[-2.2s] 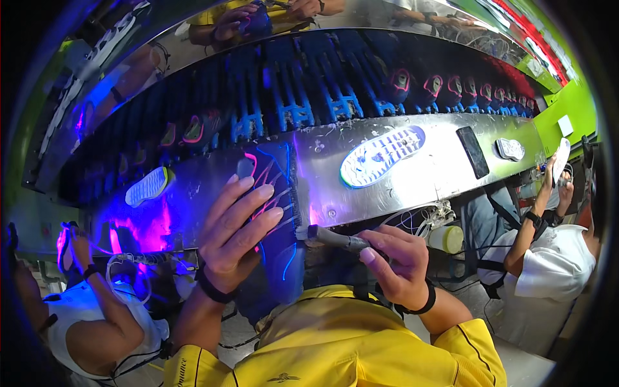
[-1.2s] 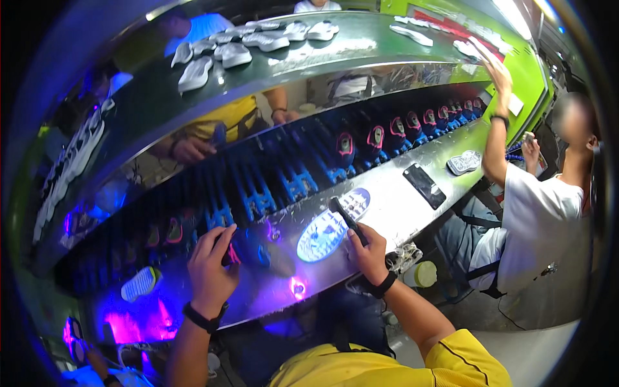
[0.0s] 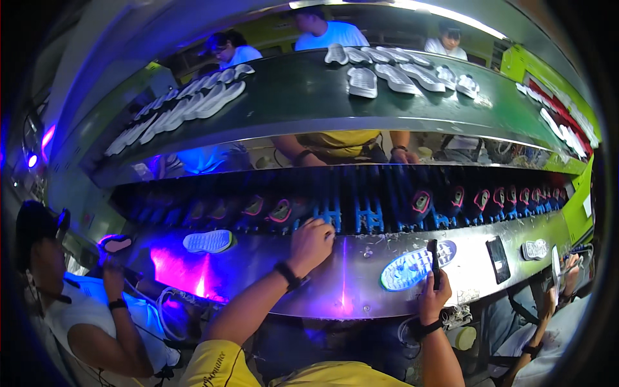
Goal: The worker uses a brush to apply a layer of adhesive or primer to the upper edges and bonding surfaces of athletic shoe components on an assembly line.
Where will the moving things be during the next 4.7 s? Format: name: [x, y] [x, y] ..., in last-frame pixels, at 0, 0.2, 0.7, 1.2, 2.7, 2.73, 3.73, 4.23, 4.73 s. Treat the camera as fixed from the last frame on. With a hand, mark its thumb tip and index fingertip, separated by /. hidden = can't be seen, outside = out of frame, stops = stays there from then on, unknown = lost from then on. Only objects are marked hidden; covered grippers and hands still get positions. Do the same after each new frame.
dark-handled glue brush: [435, 263] [436, 261] [438, 253] [434, 250] [412, 282] stops
left hand: [332, 237]/[331, 235] [286, 266]/[282, 254] [279, 284]/[269, 264] [271, 282]/[265, 264] [269, 318]/[260, 306] [271, 316]/[263, 305] [268, 314]/[263, 311] [243, 330]/[241, 331] [251, 350]/[248, 349]
right hand: [432, 274]/[434, 270] [433, 271]/[434, 269] [437, 262]/[439, 260] [428, 261]/[436, 253] [375, 374]/[370, 377] [374, 373]/[369, 377] [363, 365]/[358, 369] [374, 368]/[375, 362] [408, 343]/[408, 350]

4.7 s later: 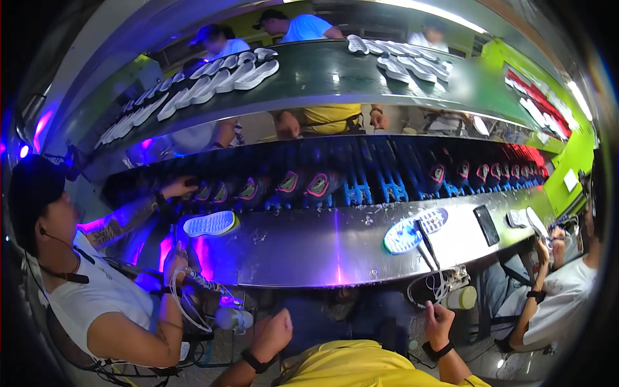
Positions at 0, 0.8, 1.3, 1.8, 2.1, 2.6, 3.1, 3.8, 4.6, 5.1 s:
dark-handled glue brush: [427, 244] [435, 232] [433, 241] [430, 259] [417, 263] [371, 258] [344, 264] [337, 289] [346, 267] [327, 252]
navy shoe upper with pink trim: [289, 182] [297, 181] [290, 238] [365, 296] [339, 271] [319, 263] [311, 283] [308, 284] [319, 261] [302, 243]
left hand: [289, 322]/[286, 321] [303, 188]/[306, 176] [292, 246]/[286, 221] [353, 313]/[364, 282] [329, 273]/[329, 248] [327, 275]/[320, 242] [320, 296]/[314, 274] [315, 293]/[312, 272] [318, 272]/[318, 239] [309, 260]/[304, 234]
right hand: [429, 304]/[430, 311] [433, 249]/[432, 246] [430, 260]/[430, 254] [424, 277]/[424, 270] [417, 279]/[417, 270] [380, 272]/[374, 275] [353, 272]/[351, 275] [351, 299]/[348, 298] [367, 278]/[365, 266] [339, 262]/[336, 253]

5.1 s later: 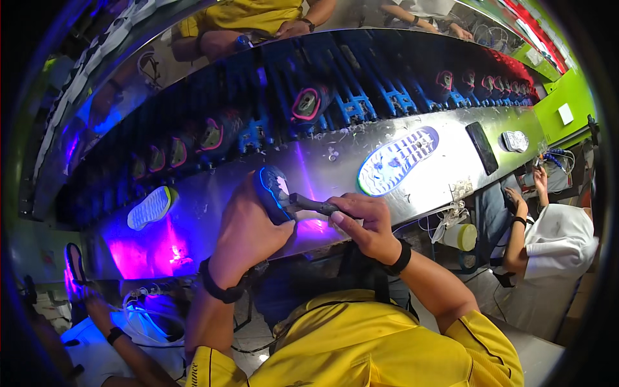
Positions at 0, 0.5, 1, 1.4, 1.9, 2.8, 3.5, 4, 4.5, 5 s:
dark-handled glue brush: [314, 205] [313, 214] [314, 220] [313, 227] [317, 257] [292, 230] [289, 231] [302, 219] [358, 189] [357, 190]
navy shoe upper with pink trim: [274, 196] [253, 191] [260, 247] [259, 262] [234, 252] [236, 243] [235, 252] [248, 251] [258, 94] [258, 108]
navy shoe upper with pink trim: [179, 151] [179, 151] [179, 151] [179, 151] [179, 151] [179, 151] [179, 151] [179, 151] [179, 151] [176, 127]
left hand: [290, 220]/[274, 183] [269, 217]/[243, 168] [278, 244]/[250, 193] [277, 259]/[258, 202] [243, 234]/[231, 191] [225, 229]/[254, 234] [233, 251]/[246, 270] [230, 233]/[266, 230] [286, 113]/[276, 81] [211, 129]/[207, 109]
right hand: [334, 216]/[327, 202] [328, 225]/[328, 215] [335, 232]/[333, 221] [338, 241]/[335, 229] [343, 267]/[338, 256] [342, 231]/[328, 212] [317, 236]/[311, 220] [323, 230]/[324, 223] [373, 207]/[368, 204] [373, 209]/[366, 205]

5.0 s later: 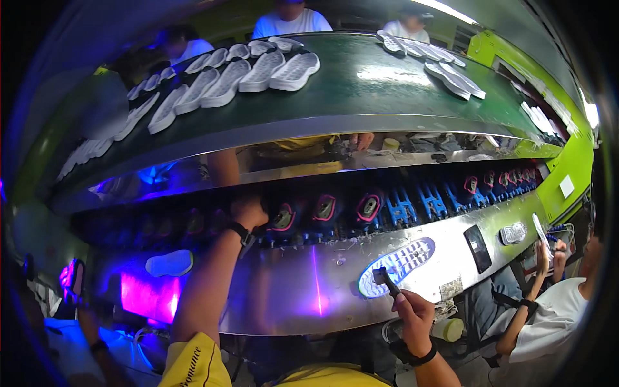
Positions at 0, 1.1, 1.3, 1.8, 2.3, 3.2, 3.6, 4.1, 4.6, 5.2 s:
dark-handled glue brush: [389, 283] [323, 312] [309, 315] [304, 341] [322, 350] [301, 308] [304, 314] [313, 320] [326, 335] [339, 349]
navy shoe upper with pink trim: [251, 207] [275, 335] [272, 340] [271, 342] [286, 337] [265, 294] [258, 285] [277, 331] [286, 347] [276, 338]
left hand: [267, 209]/[265, 189] [289, 339]/[276, 320] [286, 345]/[271, 328] [287, 346]/[269, 330] [296, 337]/[281, 317] [280, 314]/[259, 280] [269, 313]/[245, 263] [284, 340]/[256, 292] [293, 357]/[270, 305] [267, 325]/[263, 297]
right hand: [399, 296]/[393, 293] [337, 322]/[338, 326] [321, 322]/[322, 324] [322, 349]/[317, 352] [338, 361]/[335, 354] [315, 319]/[312, 308] [316, 324]/[317, 315] [331, 331]/[330, 323] [350, 345]/[346, 336] [371, 356]/[367, 347]

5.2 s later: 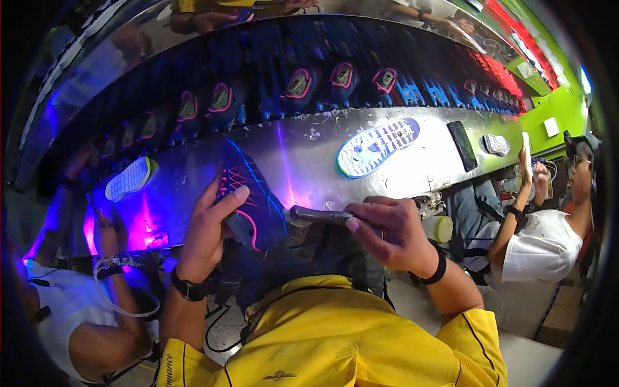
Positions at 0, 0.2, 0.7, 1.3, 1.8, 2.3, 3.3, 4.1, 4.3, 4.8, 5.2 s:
dark-handled glue brush: [319, 215] [324, 205] [324, 182] [321, 193] [328, 191] [375, 167] [354, 183] [276, 203] [272, 222] [283, 247] [296, 251]
navy shoe upper with pink trim: [251, 200] [257, 202] [259, 202] [265, 211] [284, 221] [288, 77] [299, 74] stops
navy shoe upper with pink trim: [188, 107] [188, 107] [188, 107] [188, 107] [188, 107] [188, 107] [202, 137] [241, 243] [237, 245] [240, 243] [250, 233]
left hand: [244, 189]/[241, 164] [241, 180]/[251, 177] [244, 203]/[267, 207] [247, 213]/[285, 232] [252, 207]/[290, 213] [294, 81]/[275, 52] [190, 141]/[189, 119] [256, 259]/[239, 234] [254, 259]/[235, 237] [257, 259]/[237, 229] [265, 243]/[234, 204]
right hand: [354, 225]/[349, 215] [361, 215]/[356, 200] [365, 189]/[359, 166] [354, 198]/[343, 183] [353, 201]/[351, 194] [387, 180]/[382, 178] [365, 197]/[365, 190] [290, 213]/[292, 216] [289, 231]/[290, 234] [305, 256]/[298, 250] [319, 265]/[312, 251]

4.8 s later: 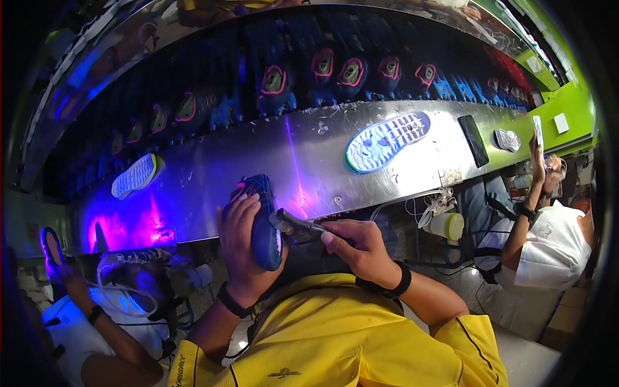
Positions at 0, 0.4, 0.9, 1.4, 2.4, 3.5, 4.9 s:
dark-handled glue brush: [303, 226] [315, 228] [311, 188] [277, 176] [277, 201] [284, 217] [262, 171]
navy shoe upper with pink trim: [260, 222] [269, 208] [260, 179] [228, 153] [224, 197] [215, 193] [218, 192]
left hand: [276, 239]/[259, 203] [285, 222]/[258, 177] [271, 203]/[253, 150] [250, 186]/[240, 156] [232, 204]/[227, 167] [222, 196]/[224, 161] [221, 197]/[247, 214]
right hand: [323, 235]/[317, 230] [337, 242]/[331, 229] [336, 200]/[332, 183] [290, 188]/[287, 177] [291, 213]/[290, 207] [306, 224]/[306, 217] [290, 177]/[284, 159]

